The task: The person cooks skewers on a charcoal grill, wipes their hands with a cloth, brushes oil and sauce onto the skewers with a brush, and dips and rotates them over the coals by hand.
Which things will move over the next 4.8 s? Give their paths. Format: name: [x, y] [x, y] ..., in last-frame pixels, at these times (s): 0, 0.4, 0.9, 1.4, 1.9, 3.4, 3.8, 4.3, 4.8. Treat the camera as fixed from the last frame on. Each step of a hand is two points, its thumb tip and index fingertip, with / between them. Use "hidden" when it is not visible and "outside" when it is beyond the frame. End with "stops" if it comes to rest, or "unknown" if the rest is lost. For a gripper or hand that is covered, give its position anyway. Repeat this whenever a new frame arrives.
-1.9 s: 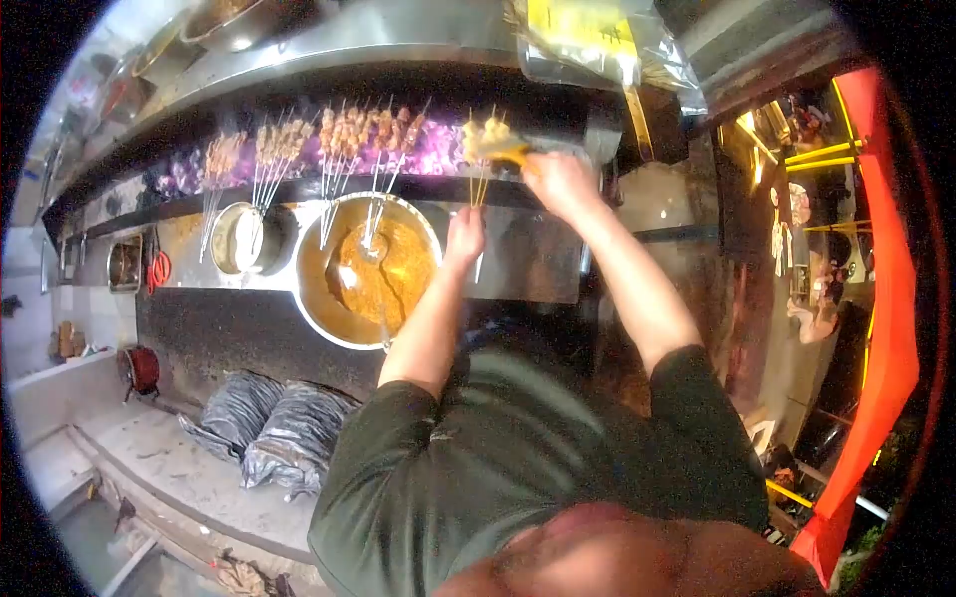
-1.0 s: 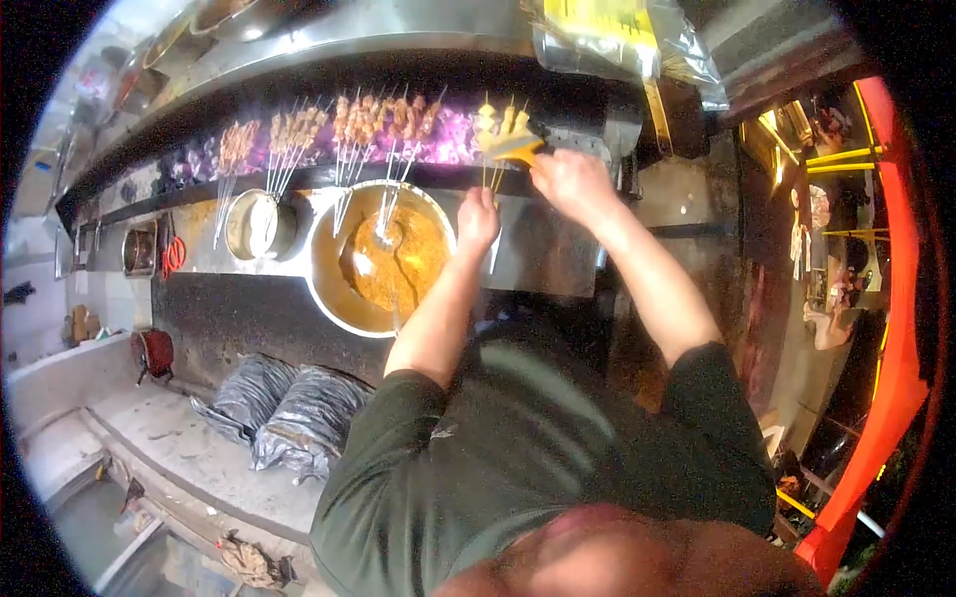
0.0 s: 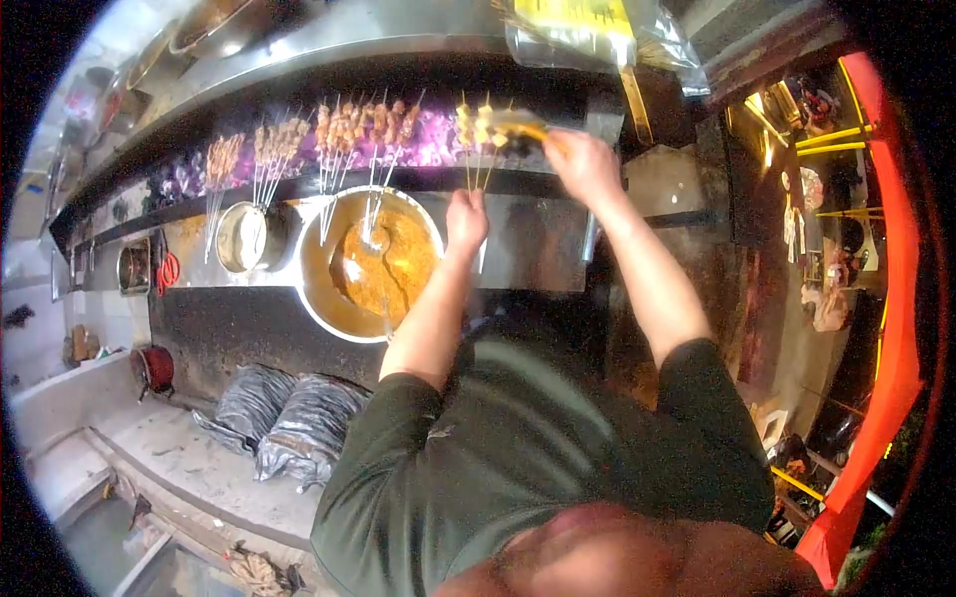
orange-handled basting brush: [524, 128] [520, 157] [507, 118] [498, 147] [499, 127] [514, 107] [489, 116] [514, 127] [521, 115]
left hand: [476, 189]/[472, 199] [478, 190]/[477, 200] [478, 192]/[480, 202] [474, 191]/[477, 202] [475, 191]/[476, 201] [477, 192]/[472, 202] [477, 193]/[473, 201] [483, 203]/[471, 203] [493, 196]/[500, 200]
right hand: [546, 145]/[549, 138] [540, 178]/[543, 166] [526, 143]/[532, 134] [517, 164]/[522, 160] [516, 131]/[523, 136] [542, 112]/[543, 120] [503, 138]/[509, 142] [534, 147]/[534, 142] [538, 135]/[541, 130]

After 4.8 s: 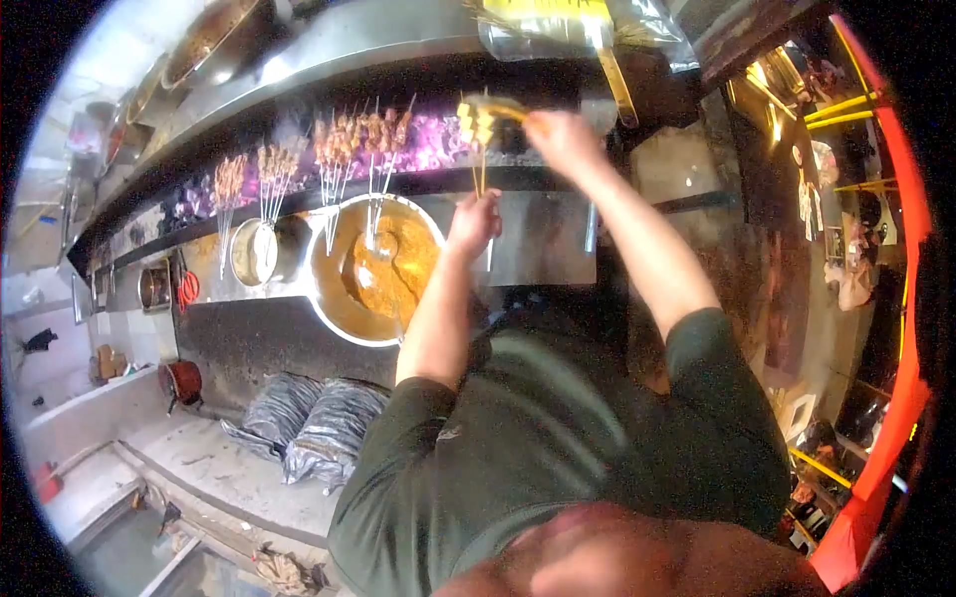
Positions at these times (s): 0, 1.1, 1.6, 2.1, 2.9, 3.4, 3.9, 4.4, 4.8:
orange-handled basting brush: [505, 110] [489, 126] [482, 143] [485, 139] [480, 138] [470, 140] [476, 122] [448, 151] [426, 149]
bunch of yellow food on bamboo skewers: [476, 128] [443, 132] [441, 127] [437, 128] stops
left hand: [490, 194]/[498, 197] [449, 191]/[458, 198] [449, 188]/[458, 194] [444, 192]/[448, 197] [434, 192]/[444, 199] stops
right hand: [524, 129]/[528, 123] [510, 141]/[516, 133] [498, 161]/[500, 150] [500, 155]/[504, 145] [495, 151]/[499, 143] [486, 153]/[490, 144] [495, 137]/[503, 130] [465, 171]/[473, 164] [439, 150]/[461, 153]

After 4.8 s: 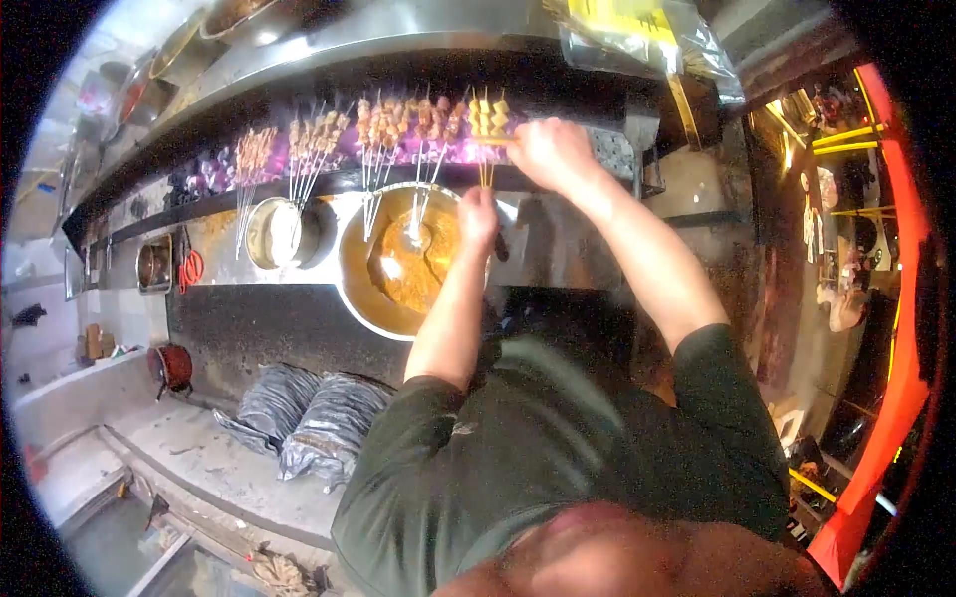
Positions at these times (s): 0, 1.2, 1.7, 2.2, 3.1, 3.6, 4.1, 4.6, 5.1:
orange-handled basting brush: [497, 142] [417, 154] [334, 146] [315, 130] [113, 315] [149, 282] [148, 295] stops
bunch of golden brown meat skewers: [382, 122] [382, 122] [379, 118] [355, 122] stops
left hand: [488, 190]/[491, 194] [356, 228]/[351, 228] [374, 196]/[384, 205] [356, 208]/[364, 224] [195, 380]/[201, 383] [212, 423]/[215, 426] [223, 407]/[223, 405] [200, 329]/[205, 334] [203, 332]/[207, 337]
right hand: [512, 145]/[530, 151] [449, 161]/[459, 151] [352, 163]/[365, 157] [333, 148]/[345, 136] [121, 311]/[124, 304] [158, 302]/[159, 290] [154, 307]/[161, 296] [223, 235]/[250, 212] [250, 221]/[264, 208]

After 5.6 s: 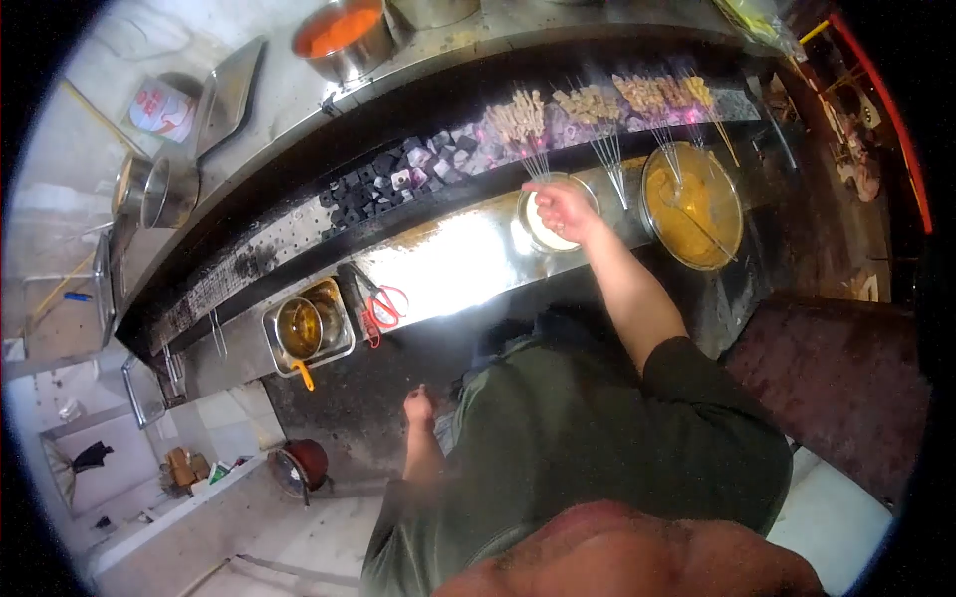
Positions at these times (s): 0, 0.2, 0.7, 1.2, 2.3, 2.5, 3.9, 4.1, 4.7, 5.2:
left hand: [422, 385]/[427, 389] [424, 386]/[430, 391] [439, 386]/[445, 392] [423, 386]/[429, 391] [440, 385]/[444, 392] [438, 381]/[444, 389] [468, 362]/[471, 375] [475, 361]/[475, 374] [475, 352]/[479, 363] [483, 353]/[482, 363]
right hand: [542, 188]/[526, 189] [539, 190]/[525, 192] [573, 185]/[576, 184] [534, 193]/[551, 185] [606, 172]/[592, 172] [608, 172]/[593, 174] [662, 154]/[650, 154] [665, 154]/[651, 156] stops

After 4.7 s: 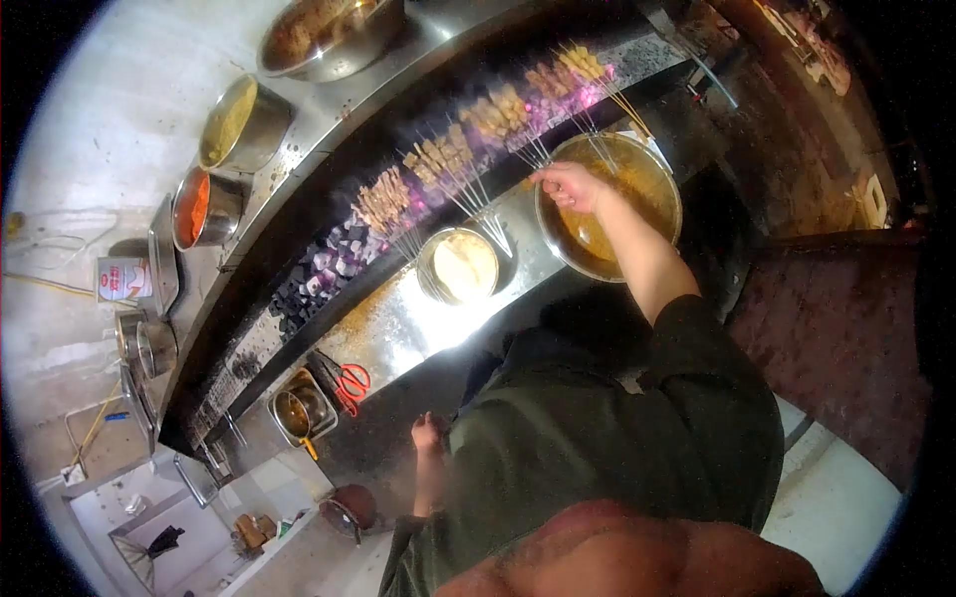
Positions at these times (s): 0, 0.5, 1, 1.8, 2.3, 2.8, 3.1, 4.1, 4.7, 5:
left hand: [426, 411]/[432, 418] [432, 411]/[435, 418] [432, 409]/[436, 415] [436, 410]/[440, 416] [428, 408]/[432, 413] [429, 396]/[434, 400] [438, 391]/[445, 396] [439, 392]/[448, 399] [473, 349]/[472, 351] [559, 215]/[561, 218]
right hand: [541, 174]/[534, 179] [541, 174]/[540, 177] [540, 175]/[540, 180] [550, 166]/[549, 171] [552, 165]/[561, 164] [555, 156]/[563, 159] [554, 152]/[561, 156] [550, 169]/[556, 174] stops

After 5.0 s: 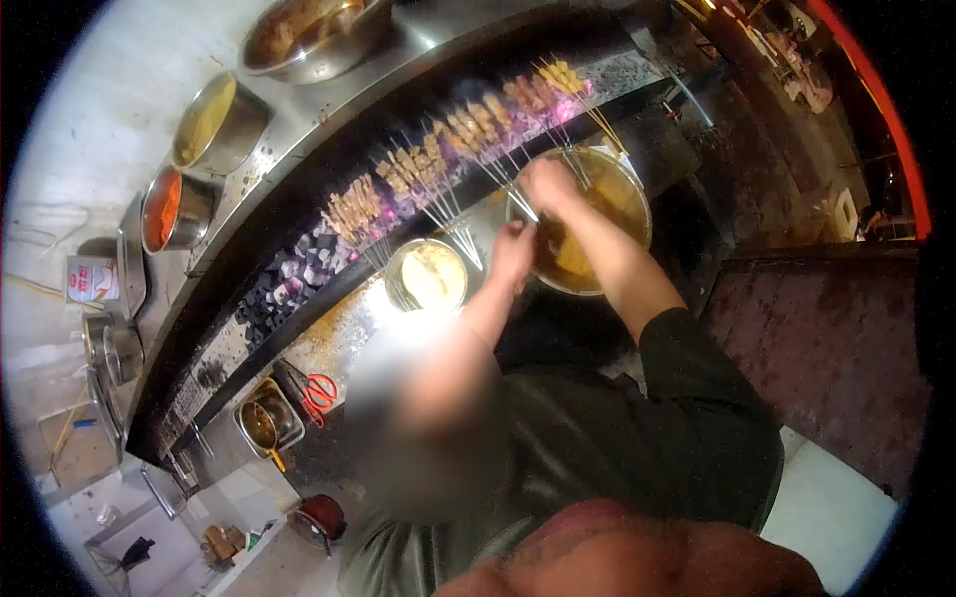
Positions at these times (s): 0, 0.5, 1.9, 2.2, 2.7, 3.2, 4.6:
left hand: [531, 229]/[532, 232] [538, 198]/[542, 202] [527, 201]/[533, 205] [530, 201]/[535, 205] [531, 203]/[535, 205] [532, 200]/[537, 203] [477, 293]/[482, 292]
right hand: [522, 179]/[529, 180] [524, 180]/[529, 184] [543, 178]/[548, 180] [539, 178]/[543, 183] [536, 180]/[538, 188] [536, 178]/[539, 185] [575, 162]/[570, 160]

